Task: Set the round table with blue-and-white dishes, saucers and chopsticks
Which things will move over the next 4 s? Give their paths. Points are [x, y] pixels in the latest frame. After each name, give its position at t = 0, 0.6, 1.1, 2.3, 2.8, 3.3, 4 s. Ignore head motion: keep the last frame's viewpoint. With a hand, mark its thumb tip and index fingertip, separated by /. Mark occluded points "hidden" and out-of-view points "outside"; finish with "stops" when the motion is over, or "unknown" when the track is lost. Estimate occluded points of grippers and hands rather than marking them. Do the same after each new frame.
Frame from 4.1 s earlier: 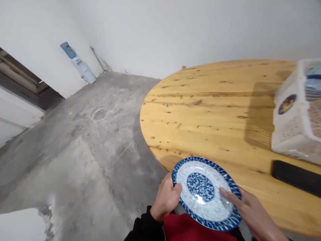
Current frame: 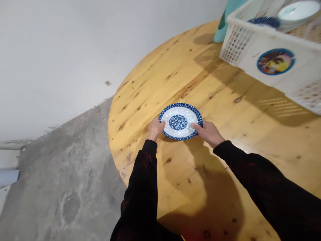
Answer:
blue-and-white patterned plate: [180, 122] [179, 120] [231, 152] [245, 177] [255, 179] stops
left hand: [163, 122]/[163, 121] [157, 122]/[160, 118] [200, 143]/[204, 131] unknown
right hand: [190, 124]/[192, 127] [199, 122]/[197, 119] [270, 171]/[262, 164] [288, 202]/[275, 192] [305, 207]/[299, 202] outside outside

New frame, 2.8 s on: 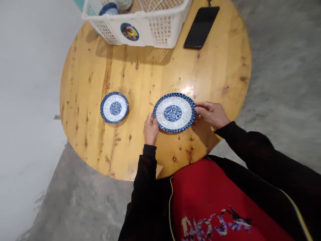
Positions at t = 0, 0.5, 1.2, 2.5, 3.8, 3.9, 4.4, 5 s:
blue-and-white patterned plate: [115, 108] [115, 108] [115, 108] [115, 108] [115, 109] [115, 108] [111, 134] [118, 148]
left hand: [157, 118]/[155, 111] [155, 119]/[154, 116] [155, 157]/[154, 155] [109, 161]/[112, 157] unknown
right hand: [195, 109]/[194, 108] [214, 106]/[214, 105] [249, 116]/[248, 114] [152, 169]/[154, 163] [129, 113]/[130, 108] [128, 113]/[130, 108] [122, 144]/[127, 143] [125, 158]/[130, 157]

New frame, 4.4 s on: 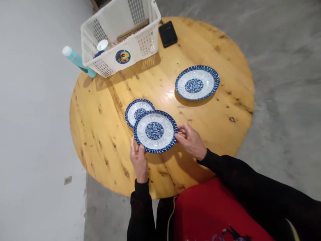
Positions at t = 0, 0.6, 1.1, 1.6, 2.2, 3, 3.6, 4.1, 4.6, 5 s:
blue-and-white patterned plate: [155, 131] [167, 149] [167, 149] stops
left hand: [142, 144]/[133, 137] [155, 157]/[148, 147] [154, 156]/[148, 146] [152, 156]/[147, 146] [152, 154]/[147, 144] [140, 164]/[139, 158] [152, 189]/[150, 181] [163, 232]/[159, 219] [160, 237]/[157, 220] [116, 240]/[119, 227]
right hand: [174, 135]/[176, 132] [183, 156]/[186, 152] [182, 156]/[185, 153] [180, 158]/[184, 155] [180, 157]/[185, 153] [236, 190]/[242, 190] [226, 201]/[226, 196] [217, 211]/[212, 202] [204, 219]/[199, 210] [155, 225]/[155, 218]

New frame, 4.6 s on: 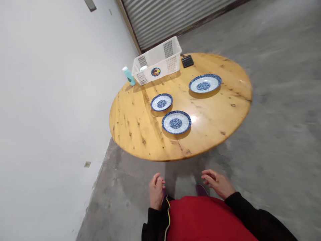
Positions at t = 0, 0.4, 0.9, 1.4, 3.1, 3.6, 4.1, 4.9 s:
blue-and-white patterned plate: [161, 102] [161, 102] [161, 102] [161, 102] [153, 98] [143, 96] [132, 121] [133, 123]
left hand: [162, 176]/[161, 175] [125, 183]/[128, 182] [119, 164]/[123, 163] [127, 130]/[130, 129] [146, 100]/[149, 96] [135, 98]/[138, 94] [126, 120]/[130, 116] [128, 122]/[132, 118]
right hand: [204, 175]/[202, 175] [159, 177]/[160, 177] [158, 156]/[160, 156] [173, 111]/[177, 111] [162, 104]/[166, 101] [150, 104]/[153, 99] [135, 129]/[139, 128] [136, 131]/[141, 130]

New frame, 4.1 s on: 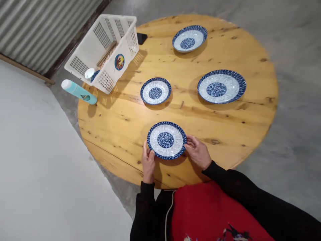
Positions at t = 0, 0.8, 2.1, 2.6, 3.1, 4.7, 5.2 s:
left hand: [154, 148]/[146, 140] [157, 149]/[150, 139] [141, 163]/[141, 160] [152, 163]/[152, 159] [160, 152]/[161, 156] [153, 152]/[156, 156] [135, 148]/[137, 148]
right hand: [183, 144]/[182, 138] [185, 145]/[184, 138] [198, 158]/[199, 154] [192, 161]/[194, 157] [182, 151]/[184, 148] [177, 131]/[175, 131] [168, 106]/[168, 108]

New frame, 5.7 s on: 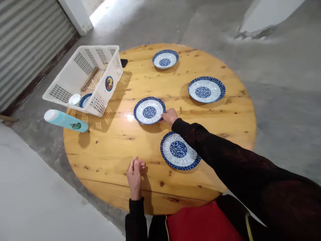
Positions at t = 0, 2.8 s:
blue-and-white patterned plate: [149, 111] [115, 154]
left hand: [136, 159]/[138, 158] [105, 165]/[108, 169]
right hand: [156, 116]/[157, 118] [128, 155]/[129, 156]

